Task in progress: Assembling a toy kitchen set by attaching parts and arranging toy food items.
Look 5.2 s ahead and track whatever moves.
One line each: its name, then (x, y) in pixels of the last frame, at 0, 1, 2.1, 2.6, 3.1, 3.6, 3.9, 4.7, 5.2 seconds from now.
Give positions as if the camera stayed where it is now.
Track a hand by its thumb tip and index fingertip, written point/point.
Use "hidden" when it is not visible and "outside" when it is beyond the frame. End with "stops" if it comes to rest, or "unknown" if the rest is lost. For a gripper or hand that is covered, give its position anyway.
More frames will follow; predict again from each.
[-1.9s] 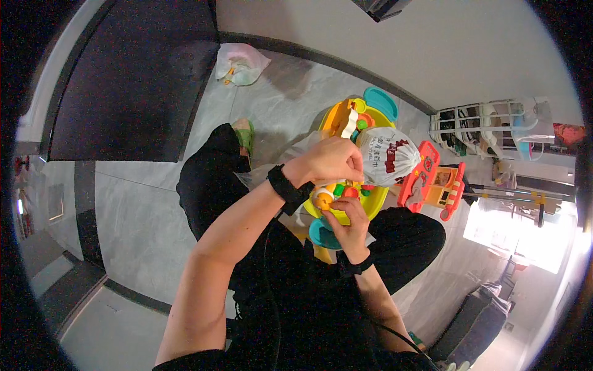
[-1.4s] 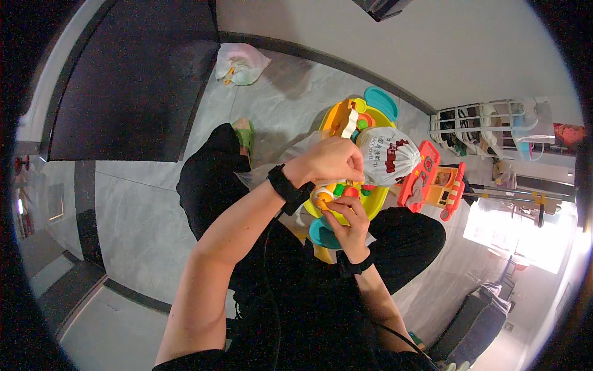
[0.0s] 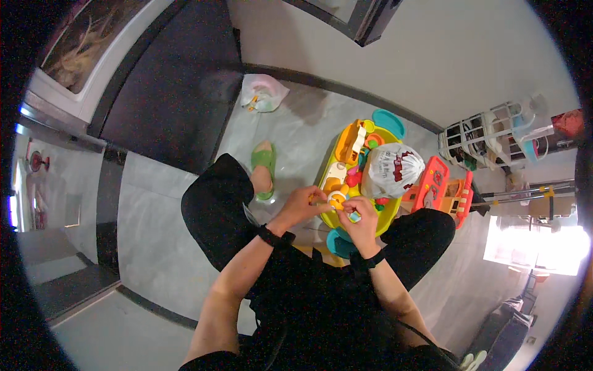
left hand: (327, 206)/(321, 201) (329, 216)/(327, 213) (332, 208)/(326, 201) (332, 207)/(325, 199) (332, 204)/(327, 195) (330, 204)/(326, 196) (330, 205)/(325, 196) (334, 207)/(328, 198) (335, 207)/(333, 196)
right hand: (341, 211)/(347, 205) (337, 221)/(338, 218) (342, 214)/(346, 210) (342, 211)/(345, 208) (342, 211)/(343, 210) (341, 212)/(342, 212) (341, 212)/(342, 212) (343, 211)/(345, 209) (340, 214)/(346, 200)

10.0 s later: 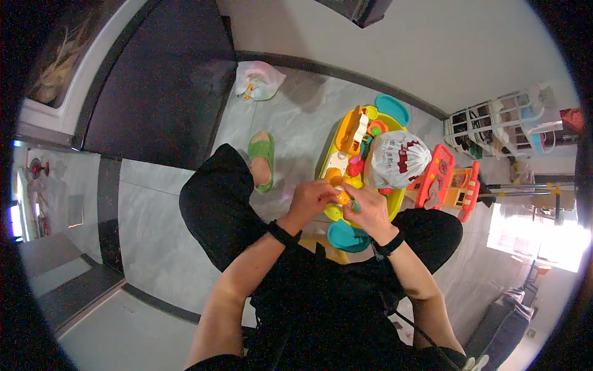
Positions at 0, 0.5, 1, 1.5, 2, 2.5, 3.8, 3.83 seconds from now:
left hand: (336, 198)/(335, 193) (335, 202)/(337, 195) (335, 206)/(338, 195) (329, 202)/(333, 194) (332, 202)/(332, 195) (332, 203)/(334, 195) (320, 172)/(330, 170) (321, 173)/(331, 171)
right hand: (348, 209)/(345, 184) (347, 207)/(348, 181) (345, 207)/(344, 178) (348, 208)/(347, 179) (346, 207)/(345, 177) (346, 204)/(342, 174) (324, 196)/(326, 185) (325, 197)/(327, 186)

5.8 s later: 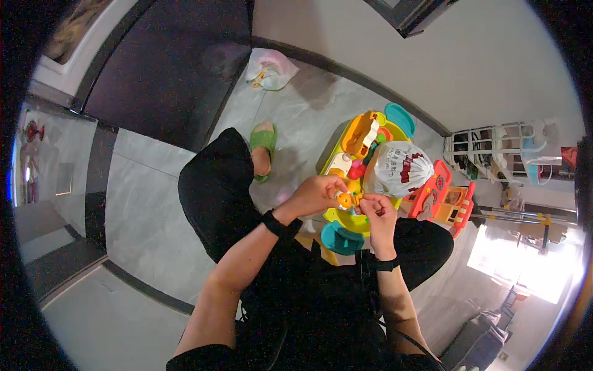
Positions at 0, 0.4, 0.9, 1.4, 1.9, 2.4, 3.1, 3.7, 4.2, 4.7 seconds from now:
orange and white toy faucet head: (346, 199) (346, 200) (346, 200) (347, 200) (344, 199) (340, 198) (335, 195) stops
small yellow-orange toy part: hidden hidden hidden hidden (355, 217) (349, 215) (338, 212) (336, 212) stops
left hand: (339, 206)/(342, 192) (340, 206)/(342, 192) (339, 207)/(341, 193) (339, 205)/(338, 195) (337, 206)/(333, 196) (333, 204)/(330, 196) (329, 204)/(325, 194) (328, 203)/(324, 194) (329, 203)/(326, 198) (330, 204)/(326, 199)
right hand: (363, 201)/(364, 198) (361, 202)/(362, 198) (362, 202)/(363, 198) (362, 202)/(363, 199) (361, 215)/(358, 209) (346, 213)/(345, 210) (346, 209)/(342, 202) (340, 212)/(339, 203) (336, 215)/(336, 206) (337, 216)/(338, 208)

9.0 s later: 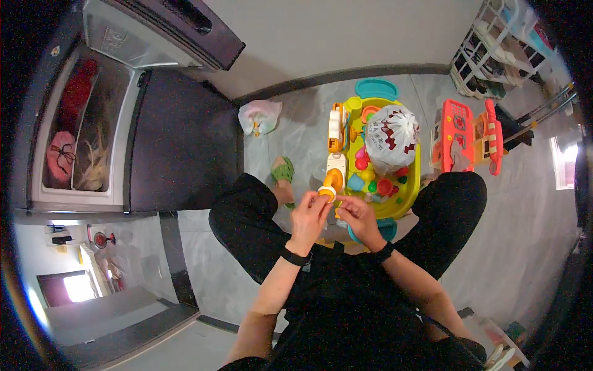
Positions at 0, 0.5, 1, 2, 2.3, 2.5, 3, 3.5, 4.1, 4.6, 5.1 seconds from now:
left hand: (329, 204)/(328, 198) (325, 202)/(322, 197) (322, 202)/(320, 198) (324, 203)/(315, 193) (323, 204)/(314, 195) (322, 205)/(313, 196) (324, 207)/(317, 198) (323, 204)/(322, 197) stops

